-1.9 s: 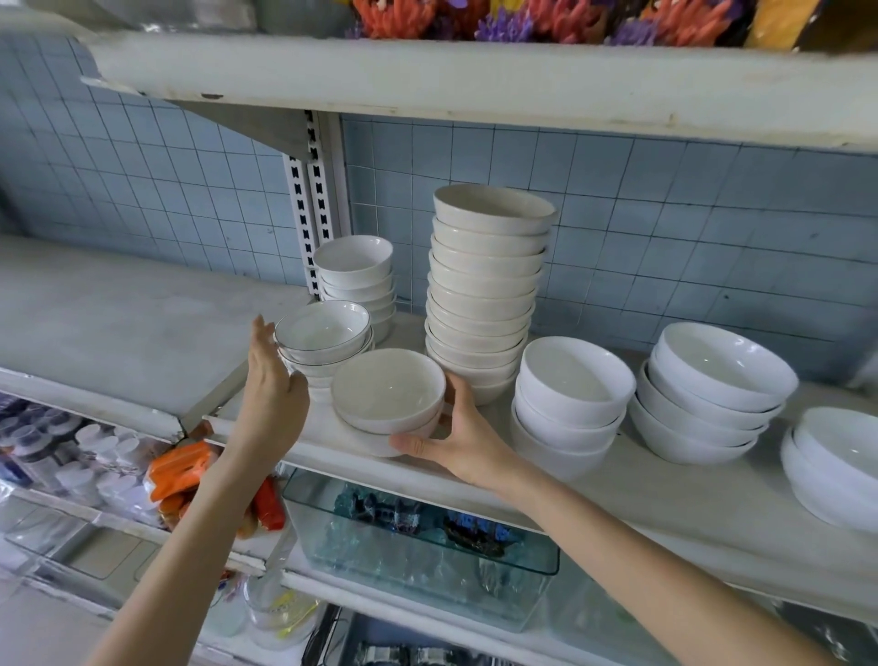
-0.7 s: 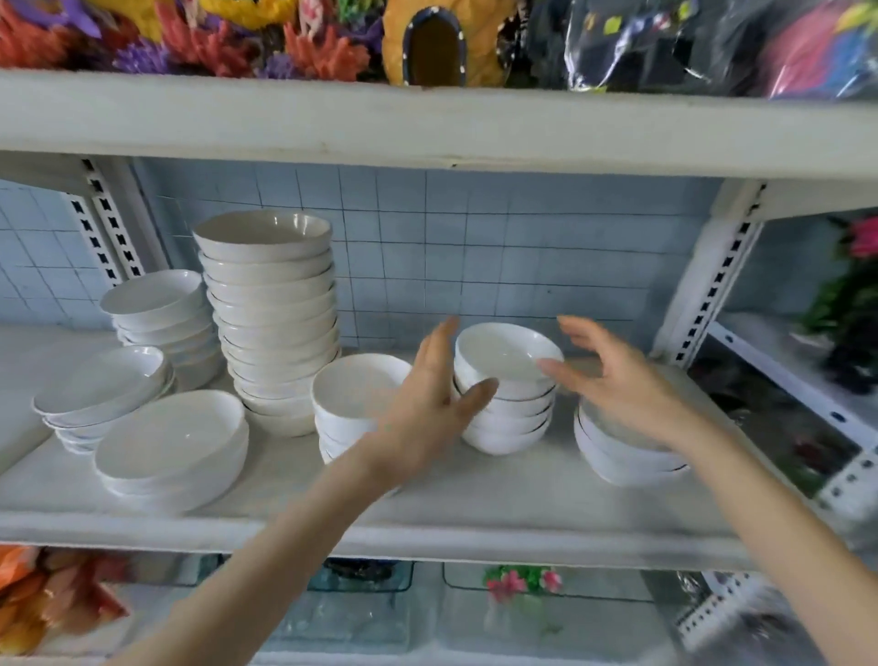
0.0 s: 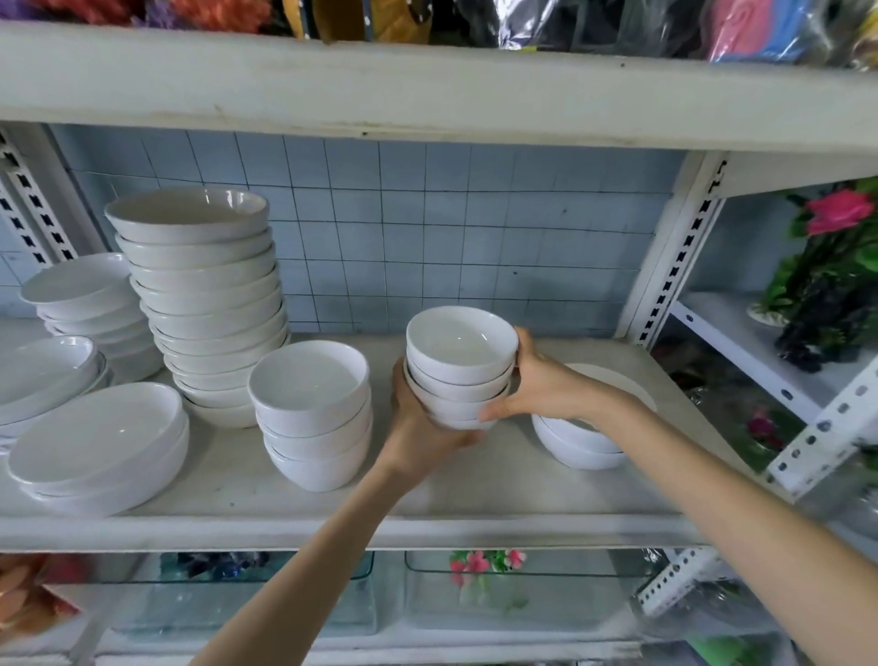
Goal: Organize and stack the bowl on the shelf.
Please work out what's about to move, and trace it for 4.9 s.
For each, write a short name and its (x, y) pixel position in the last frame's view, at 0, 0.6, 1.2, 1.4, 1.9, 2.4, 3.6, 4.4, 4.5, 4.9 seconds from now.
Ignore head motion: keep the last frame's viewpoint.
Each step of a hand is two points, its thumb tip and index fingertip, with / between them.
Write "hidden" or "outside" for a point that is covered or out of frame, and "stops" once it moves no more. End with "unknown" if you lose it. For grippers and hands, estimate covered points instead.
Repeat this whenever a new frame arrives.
pair of nested white bowls: (590, 428) (590, 428) (592, 413) (606, 424) (556, 292) (471, 304) (473, 312) stops
white ceramic bowl: (461, 346) (466, 348) (483, 365) (483, 365) (483, 365) (483, 365) (483, 365) (464, 381) stops
left hand: (492, 437)/(419, 357) (484, 429)/(417, 366) (598, 454)/(559, 396) (626, 465)/(576, 400) (566, 324)/(524, 265) (471, 329)/(447, 286) (475, 360)/(437, 321) (461, 405)/(415, 314) (458, 399)/(409, 302) (469, 387)/(420, 305)
right hand: (477, 416)/(492, 328) (601, 385)/(610, 369) (624, 453)/(622, 388) (656, 474)/(638, 395) (590, 350)/(588, 265) (487, 346)/(500, 277) (494, 350)/(505, 298) (473, 398)/(495, 317) (473, 393)/(495, 316) (478, 381)/(498, 309)

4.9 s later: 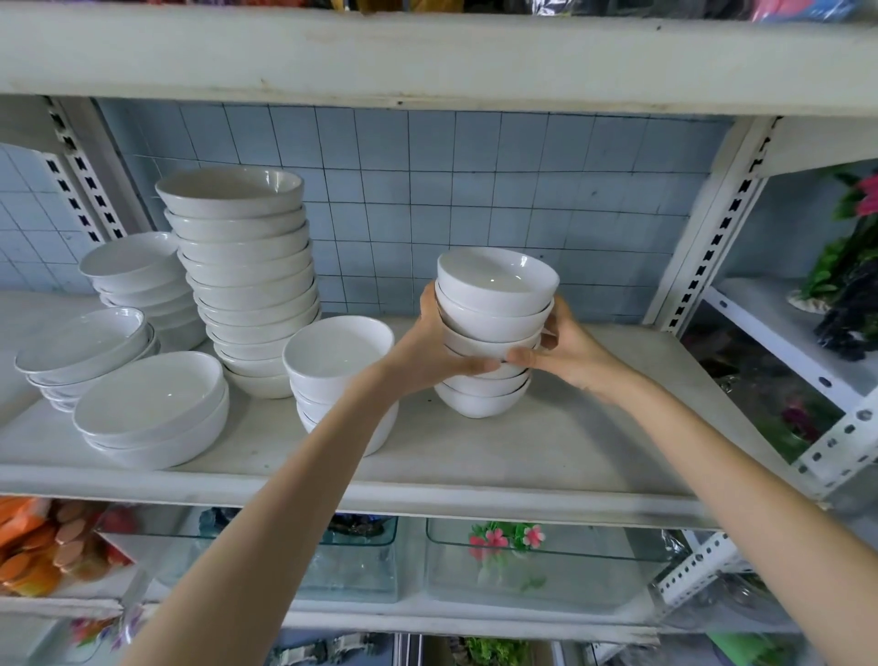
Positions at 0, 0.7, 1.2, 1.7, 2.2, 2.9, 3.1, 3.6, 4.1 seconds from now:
pair of nested white bowls: (495, 291) (497, 286) (512, 252) (542, 250) (494, 290) (73, 411) outside outside outside
white ceramic bowl: (491, 346) (493, 333) (503, 284) (510, 291) (278, 370) hidden hidden hidden hidden
left hand: (493, 363)/(446, 283) (505, 355)/(469, 302) (519, 321)/(483, 266) (530, 332)/(494, 236) (482, 424)/(435, 277) (89, 657)/outside outside outside outside
right hand: (501, 357)/(524, 289) (500, 353)/(525, 283) (521, 320)/(540, 249) (542, 323)/(589, 242) (483, 407)/(574, 270) (93, 665)/(235, 318) outside unknown

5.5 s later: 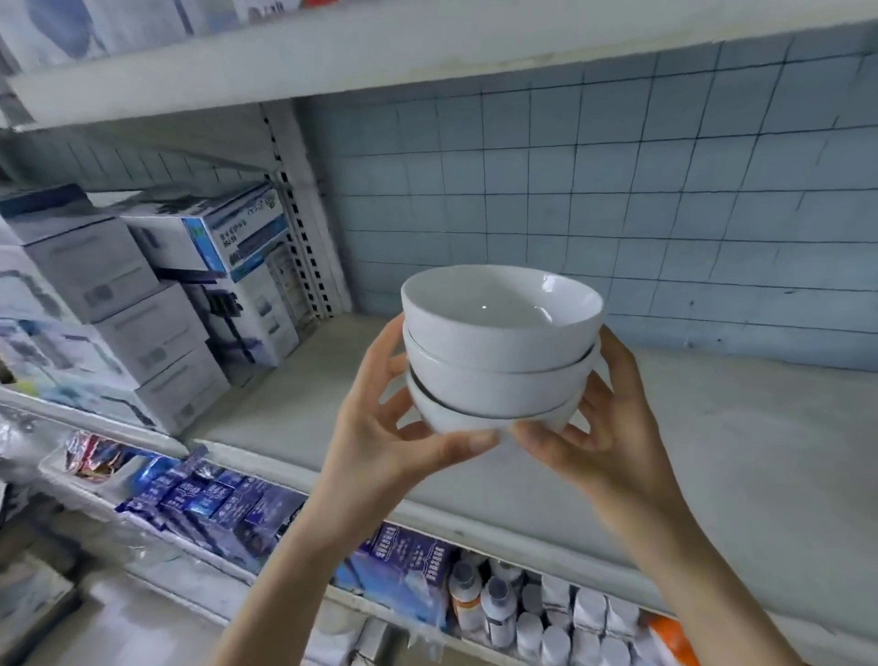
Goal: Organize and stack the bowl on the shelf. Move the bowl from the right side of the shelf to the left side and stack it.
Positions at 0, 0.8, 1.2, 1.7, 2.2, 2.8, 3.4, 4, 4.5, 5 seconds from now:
pair of nested white bowls: (501, 338) (341, 299) (314, 319) (311, 305) (322, 290) (319, 291) (272, 288) hidden hidden hidden
white ceramic bowl: (495, 424) (341, 350) (312, 362) (313, 343) (324, 325) (319, 326) (256, 317) hidden hidden hidden
left hand: (501, 456)/(431, 309) (356, 371)/(328, 285) (328, 377)/(310, 304) (328, 350)/(313, 296) (329, 332)/(325, 285) (315, 319)/(296, 280) (318, 328)/(341, 311) (495, 429)/(505, 383) outside/(851, 514) outside
right hand: (519, 450)/(572, 313) (348, 361)/(397, 285) (314, 373)/(355, 315) (314, 348)/(350, 298) (332, 334)/(359, 283) (336, 324)/(359, 296) (478, 416)/(570, 387) unknown

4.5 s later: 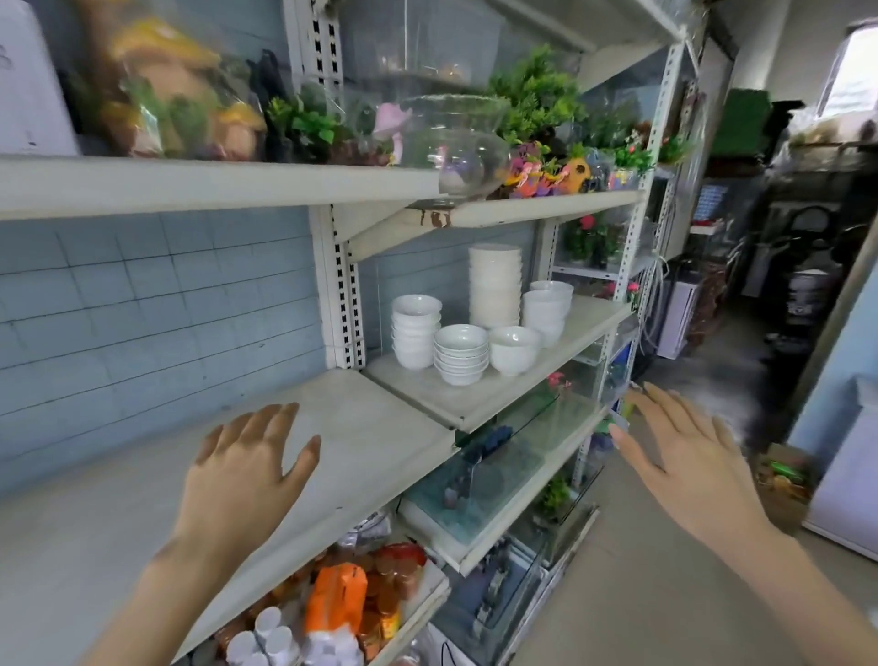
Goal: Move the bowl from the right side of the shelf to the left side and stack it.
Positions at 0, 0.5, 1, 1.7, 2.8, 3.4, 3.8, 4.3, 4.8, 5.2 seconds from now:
stack of three white bowls: hidden (551, 298) (551, 298) (551, 298) (551, 298) (553, 297) (552, 296) (578, 277) (610, 279) (632, 301)
left hand: (314, 444)/(286, 435) (443, 348)/(418, 347) (523, 332)/(495, 335) (621, 326)/(590, 327) (581, 306)/(554, 299) (565, 300)/(536, 289) (578, 305)/(550, 290) (600, 289)/(563, 273) (628, 300)/(600, 273) (655, 321)/(633, 290)
right hand: (614, 428)/(630, 401) (634, 350)/(647, 324) (677, 341)/(686, 323) (716, 310)/(712, 296) (599, 287)/(586, 277) (576, 304)/(545, 282) (571, 309)/(542, 284) (599, 288)/(575, 261) (640, 290)/(605, 261) (659, 315)/(620, 279)

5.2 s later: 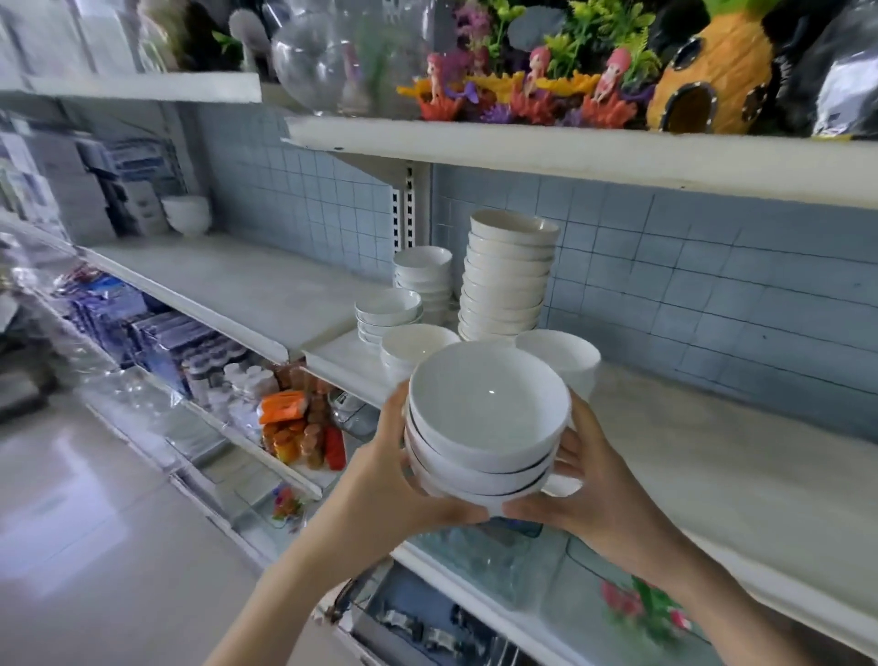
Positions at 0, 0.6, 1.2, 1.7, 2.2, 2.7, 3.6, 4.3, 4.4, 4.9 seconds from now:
stack of three white bowls: (486, 424) (328, 367) (292, 294) (177, 273) (116, 251) (133, 228) (117, 204) (143, 205) (148, 204) (168, 203)
left hand: (483, 515)/(432, 372) (331, 445)/(281, 332) (293, 348)/(264, 275) (173, 325)/(157, 252) (106, 296)/(102, 232) (127, 265)/(122, 213) (117, 238)/(127, 197) (141, 232)/(163, 206) (145, 229)/(167, 205) (182, 232)/(187, 207)
right hand: (501, 518)/(538, 372) (344, 427)/(369, 315) (300, 333)/(324, 255) (165, 309)/(208, 244) (109, 286)/(153, 233) (124, 258)/(168, 217) (104, 232)/(154, 206) (144, 235)/(181, 212) (152, 235)/(189, 213) (167, 216)/(206, 207)

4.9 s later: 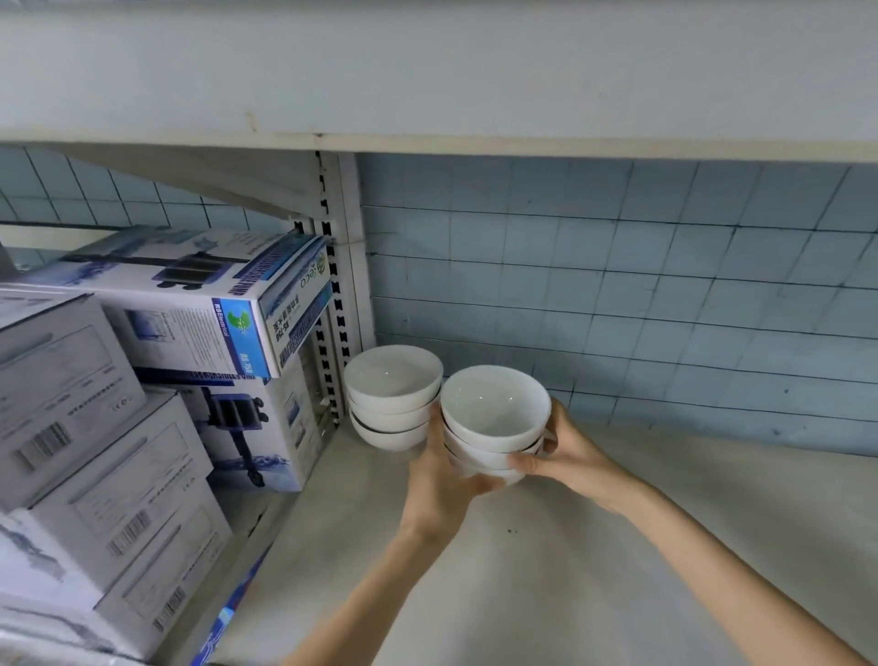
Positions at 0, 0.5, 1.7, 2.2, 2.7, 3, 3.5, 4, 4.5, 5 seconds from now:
stack of three white bowls: (494, 424) (499, 403) (490, 435) hidden hidden hidden hidden hidden hidden hidden
left hand: (505, 479)/(462, 398) (509, 448)/(447, 378) (638, 537)/(591, 473) outside outside unknown
right hand: (501, 465)/(518, 389) (499, 424)/(523, 376) outside unknown

